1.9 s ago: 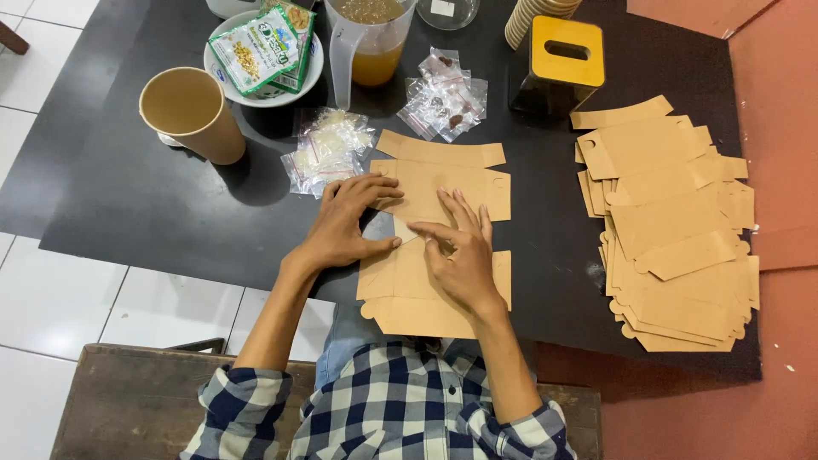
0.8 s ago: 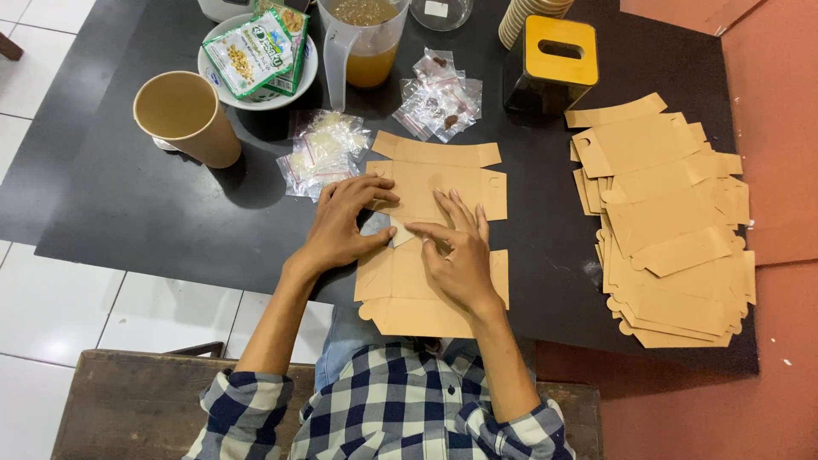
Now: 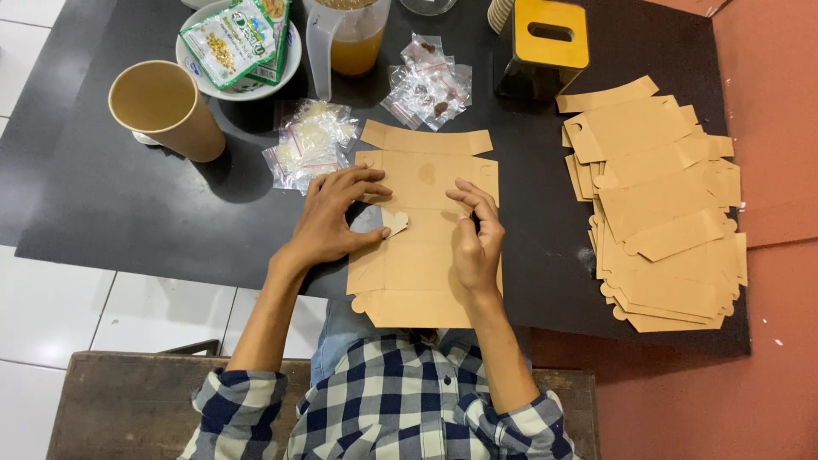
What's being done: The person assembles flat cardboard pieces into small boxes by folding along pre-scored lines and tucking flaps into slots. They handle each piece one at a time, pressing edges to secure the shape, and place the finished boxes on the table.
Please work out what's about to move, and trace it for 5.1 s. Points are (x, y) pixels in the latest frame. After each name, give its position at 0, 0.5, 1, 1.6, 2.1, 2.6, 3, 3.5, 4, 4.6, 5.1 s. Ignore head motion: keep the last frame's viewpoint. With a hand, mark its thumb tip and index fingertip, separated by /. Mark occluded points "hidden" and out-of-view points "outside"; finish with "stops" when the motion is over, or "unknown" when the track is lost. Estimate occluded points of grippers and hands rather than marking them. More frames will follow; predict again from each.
flat brown cardboard box blank: (426, 225) (425, 225) (427, 228) (471, 248) (438, 251) (432, 245) (438, 240) stops
left hand: (386, 236)/(389, 197) (382, 211)/(386, 198) (378, 228)/(388, 219) (397, 219)/(388, 203) (399, 240)/(386, 216) (463, 243)/(468, 198) (478, 207)/(479, 181) (467, 206)/(475, 169) stops
right hand: (462, 220)/(448, 195) (462, 218)/(447, 199) (496, 239)/(473, 214) (524, 244)/(523, 231) (502, 241)/(506, 226) (482, 219)/(476, 210) (472, 208)/(486, 152) (475, 211)/(481, 138) (479, 181)/(483, 135) (477, 204)/(482, 139) (479, 182)/(482, 139)

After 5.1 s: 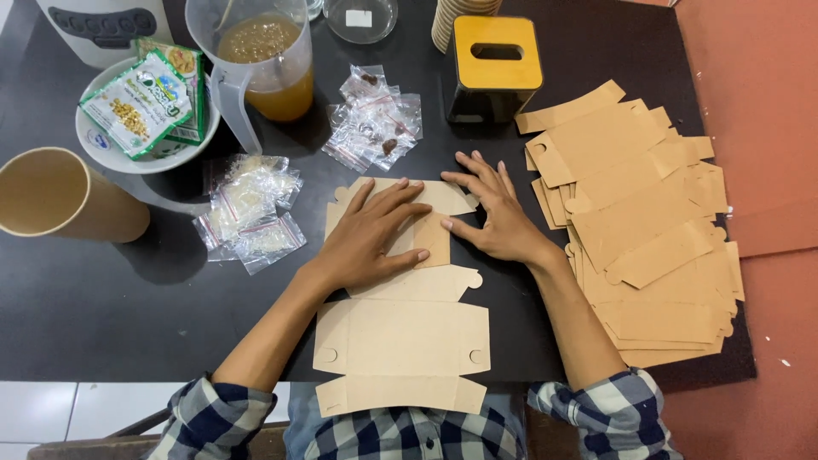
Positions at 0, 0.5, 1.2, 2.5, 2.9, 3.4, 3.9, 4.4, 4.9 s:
flat brown cardboard box blank: (403, 294) (403, 294) (402, 292) (424, 295) stops
left hand: (431, 257)/(430, 213) (430, 258)/(428, 214) (345, 187)/(334, 184) (384, 257)/(390, 200) (384, 230)/(387, 194) (385, 255)/(389, 201) (386, 225)/(387, 198) (384, 246)/(389, 200) (385, 235)/(389, 197)
right hand: (441, 225)/(438, 177) (441, 267)/(436, 179) (451, 229)/(403, 216) (440, 228)/(403, 217) stops

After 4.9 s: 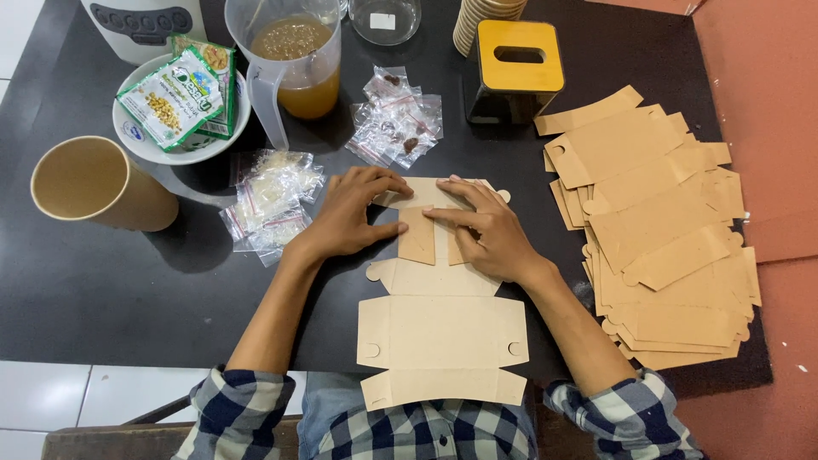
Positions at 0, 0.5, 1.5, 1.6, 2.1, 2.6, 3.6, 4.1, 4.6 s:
flat brown cardboard box blank: (442, 291) (442, 291) (444, 293) (445, 294) (431, 288) (520, 267) (440, 298) (461, 280) (450, 276)
left hand: (406, 232)/(411, 195) (407, 237)/(412, 200) (412, 210)/(405, 204) (414, 212)/(401, 198) (398, 230)/(387, 212) (488, 321)/(505, 330) (334, 283)/(352, 241) (399, 239)/(397, 221) (475, 344)/(471, 276)
right hand: (463, 225)/(426, 214) (463, 226)/(426, 214) (482, 221)/(470, 198) (505, 221)/(491, 190) (487, 242)/(481, 249) (526, 214)/(486, 218) (527, 323)/(537, 291) (531, 321)/(541, 290) (541, 323)/(520, 311)

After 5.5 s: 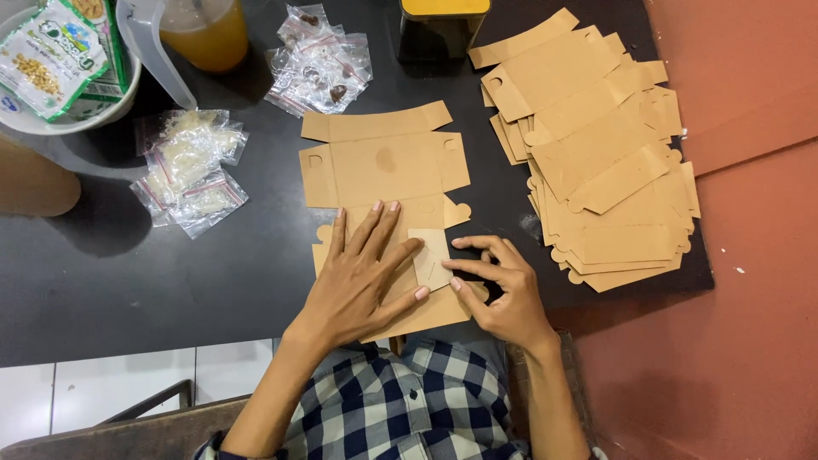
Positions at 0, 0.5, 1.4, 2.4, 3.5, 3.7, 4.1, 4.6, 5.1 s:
left hand: (430, 292)/(424, 246) (426, 287)/(421, 247) (426, 288)/(421, 245) (424, 288)/(422, 245) (425, 289)/(421, 245) (426, 289)/(420, 245) (383, 256)/(372, 219) (323, 291)/(301, 253) (336, 249)/(308, 246)
right hand: (454, 276)/(442, 262) (447, 245)/(454, 207) (445, 279)/(444, 218) (449, 277)/(440, 225) (445, 276)/(447, 215) (445, 282)/(446, 214) (435, 239)/(436, 214) (433, 270)/(382, 247) (432, 269)/(377, 246)

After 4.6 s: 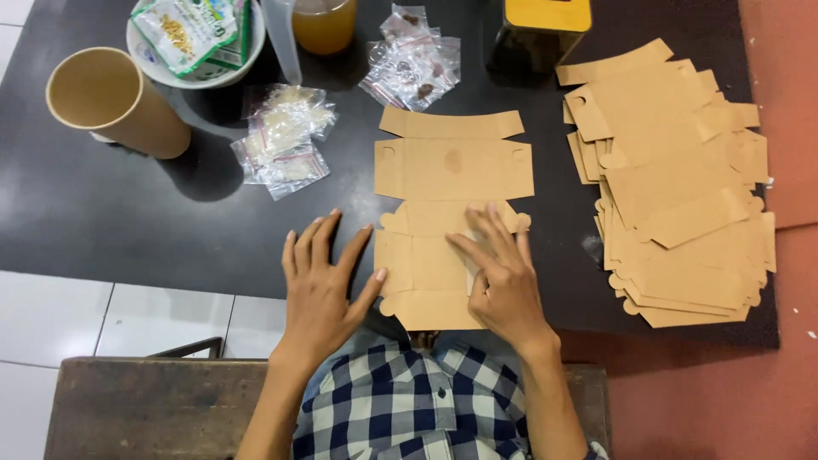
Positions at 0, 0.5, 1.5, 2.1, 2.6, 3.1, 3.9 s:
left hand: (383, 269)/(370, 231) (401, 233)/(375, 226) (414, 248)/(432, 233) (417, 287)/(425, 216) (419, 276)/(424, 212) (417, 244)/(424, 201) (418, 283)/(428, 211)
right hand: (489, 271)/(445, 239) (489, 269)/(441, 237) (442, 256)/(445, 230) (437, 270)/(436, 243) (433, 282)/(437, 247) stops

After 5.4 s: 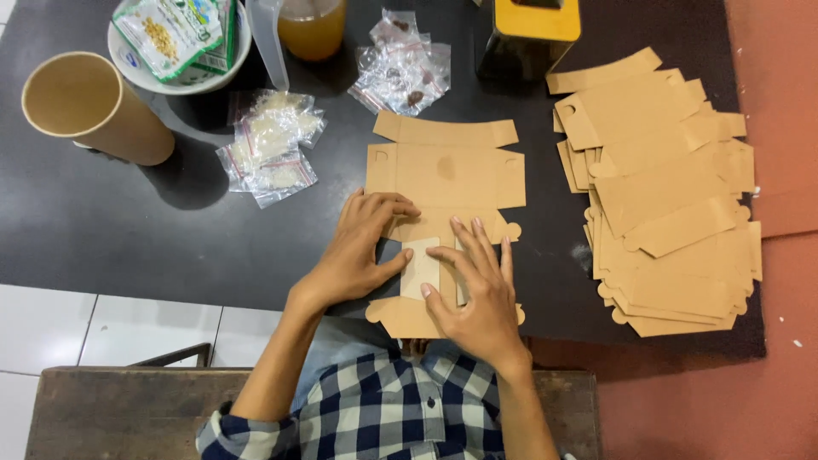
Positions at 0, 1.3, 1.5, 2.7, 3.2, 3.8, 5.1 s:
flat brown cardboard box blank: (445, 225) (446, 227) (445, 232) (459, 212) (423, 249) (401, 246) (397, 246)
left hand: (411, 257)/(418, 215) (403, 253)/(424, 237) (409, 273)/(406, 251) (447, 177)/(421, 145) (466, 224)/(487, 162) (484, 306)/(487, 215) (472, 306)/(477, 220)
right hand: (423, 289)/(425, 255) (533, 280)/(518, 254) (556, 292)/(522, 267) (533, 300)/(522, 274) (515, 273)/(524, 246) (489, 270)/(481, 248) (480, 233)/(517, 175)

